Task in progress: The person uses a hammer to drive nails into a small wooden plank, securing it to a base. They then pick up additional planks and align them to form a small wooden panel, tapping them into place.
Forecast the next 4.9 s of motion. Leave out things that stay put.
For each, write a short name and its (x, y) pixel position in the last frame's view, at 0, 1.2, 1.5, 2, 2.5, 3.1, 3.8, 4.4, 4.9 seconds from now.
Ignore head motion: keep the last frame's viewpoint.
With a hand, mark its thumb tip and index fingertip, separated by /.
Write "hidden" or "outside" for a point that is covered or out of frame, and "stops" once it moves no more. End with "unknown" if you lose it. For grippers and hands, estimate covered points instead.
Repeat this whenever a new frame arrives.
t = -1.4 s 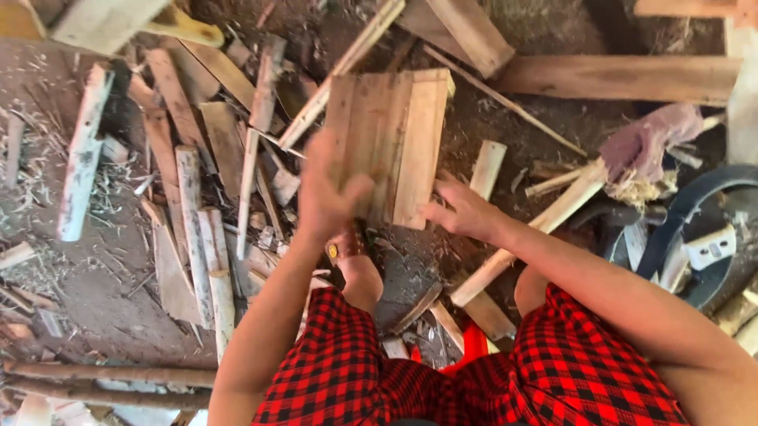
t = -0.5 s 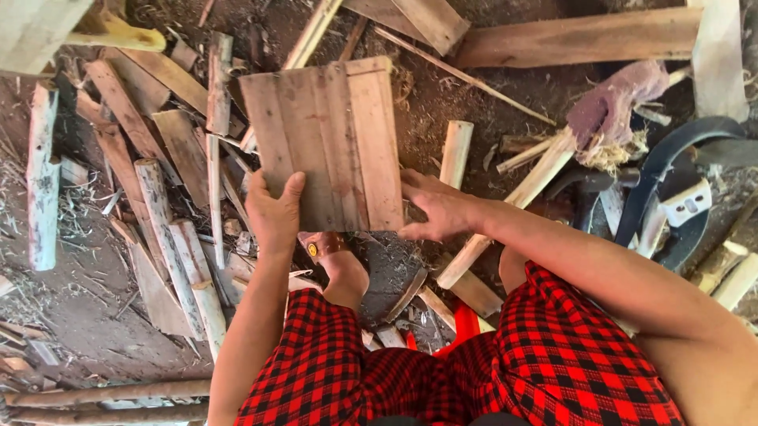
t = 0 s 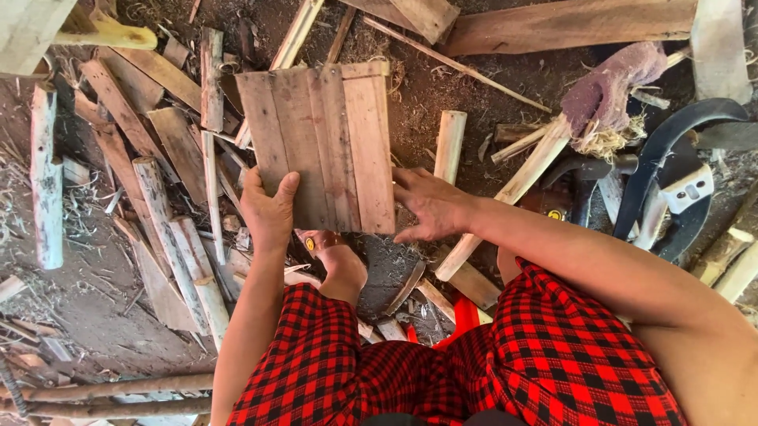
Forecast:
small slatted wooden panel: (320, 148) (312, 146) (314, 145) (314, 140) (316, 141) (314, 132) (317, 142) stops
left hand: (298, 172)/(276, 171) (288, 165)/(265, 164) (292, 166)/(265, 163) (290, 162)/(267, 162) (289, 162)/(261, 157) (390, 220)/(391, 184) (382, 218)/(403, 192) stops
right hand: (388, 247)/(367, 188) (383, 244)/(367, 188) (380, 242)/(365, 187) (373, 237)/(370, 183) (378, 226)/(373, 185) (373, 223)/(369, 184) (388, 224)/(374, 181) (521, 107)/(511, 88) (545, 107)/(532, 95)

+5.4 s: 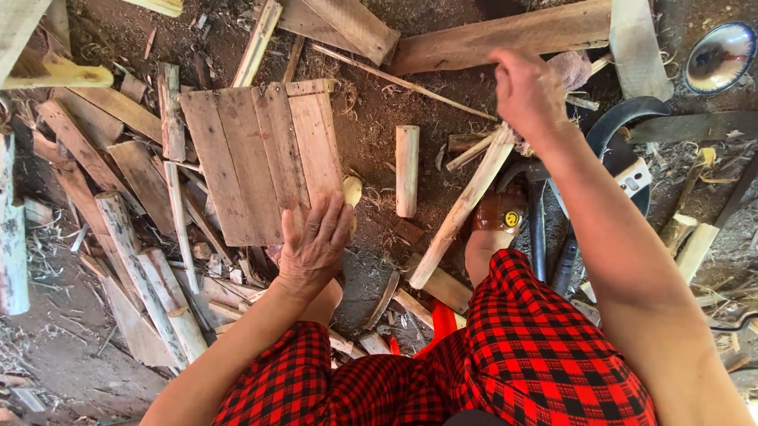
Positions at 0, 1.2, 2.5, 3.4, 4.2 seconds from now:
small slatted wooden panel: (267, 162) (273, 165) (282, 178) (285, 195) (266, 163)
short pale round wooden leg: (352, 191) (352, 191) hidden (332, 230) (351, 203)
left hand: (342, 227)/(351, 206) (335, 238)/(355, 208) (333, 224)/(327, 213) (240, 206)/(245, 210) (208, 203)/(213, 208)
right hand: (498, 73)/(487, 63) (421, 90)/(409, 92) (313, 213)/(309, 218) (314, 218)/(317, 186) (319, 200)/(316, 179)

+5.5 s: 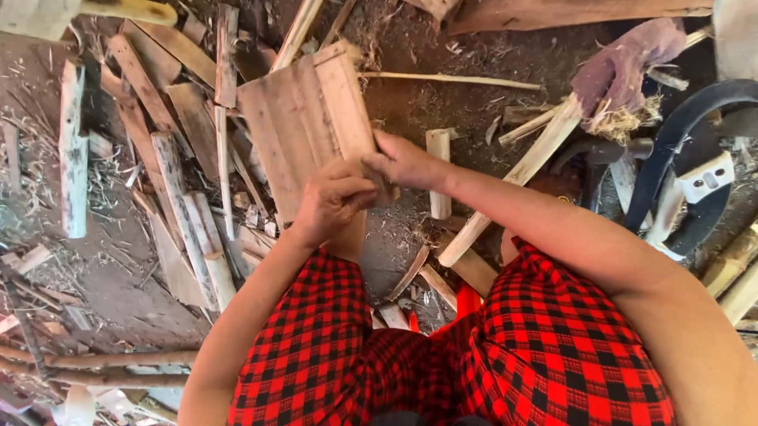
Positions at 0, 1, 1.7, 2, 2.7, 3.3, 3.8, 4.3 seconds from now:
small slatted wooden panel: (311, 133) (311, 129) (315, 130) (316, 136) (335, 140) (320, 134) (315, 129) (331, 136)
left hand: (382, 194)/(381, 192) (370, 181)/(368, 175) (246, 141)/(257, 147) (240, 100)/(245, 104) (336, 70)/(333, 42) (283, 142)/(277, 151) (275, 143)/(271, 154) (286, 147)/(285, 140)
right hand: (362, 162)/(354, 147) (372, 175)/(378, 176) (359, 189)/(366, 159) (360, 194)/(368, 166) (362, 198)/(365, 163) (375, 231)/(366, 172) (385, 209)/(367, 159) (398, 220)/(372, 168)

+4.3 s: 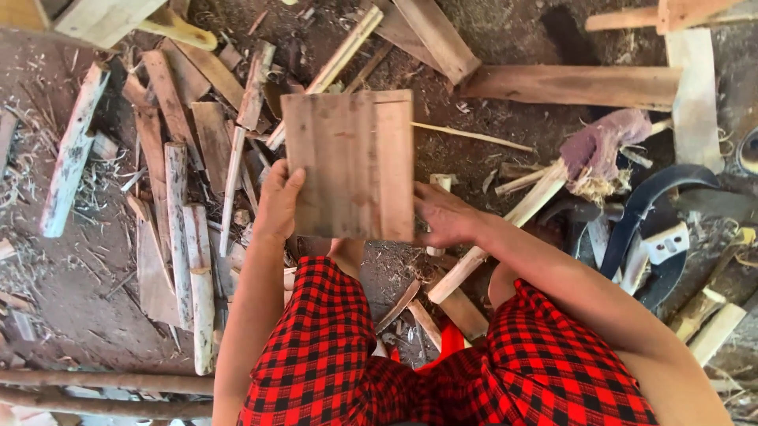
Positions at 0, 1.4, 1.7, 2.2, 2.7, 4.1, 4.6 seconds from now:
small slatted wooden panel: (351, 166) (90, 288) (247, 141) (334, 144) (329, 179) (353, 165) (379, 134)
short pale round wooden leg: hidden (440, 146) (440, 146) (440, 146) (548, 89) hidden hidden
thick brown wooden plank: (436, 35) (436, 35) (436, 35) (436, 35) outside (425, 97) (465, 98)
left hand: (307, 170)/(306, 164) (52, 362)/(58, 322) (202, 170)/(190, 153) (293, 149)/(297, 147) (295, 159)/(317, 152) (312, 180)/(310, 144) (328, 130)/(343, 102)
right hand: (405, 248)/(385, 199) (610, 392)/(601, 360) (626, 308)/(617, 277) (450, 167)/(431, 142) (456, 75)/(466, 23) (476, 148)/(459, 82) (516, 137)/(507, 83)

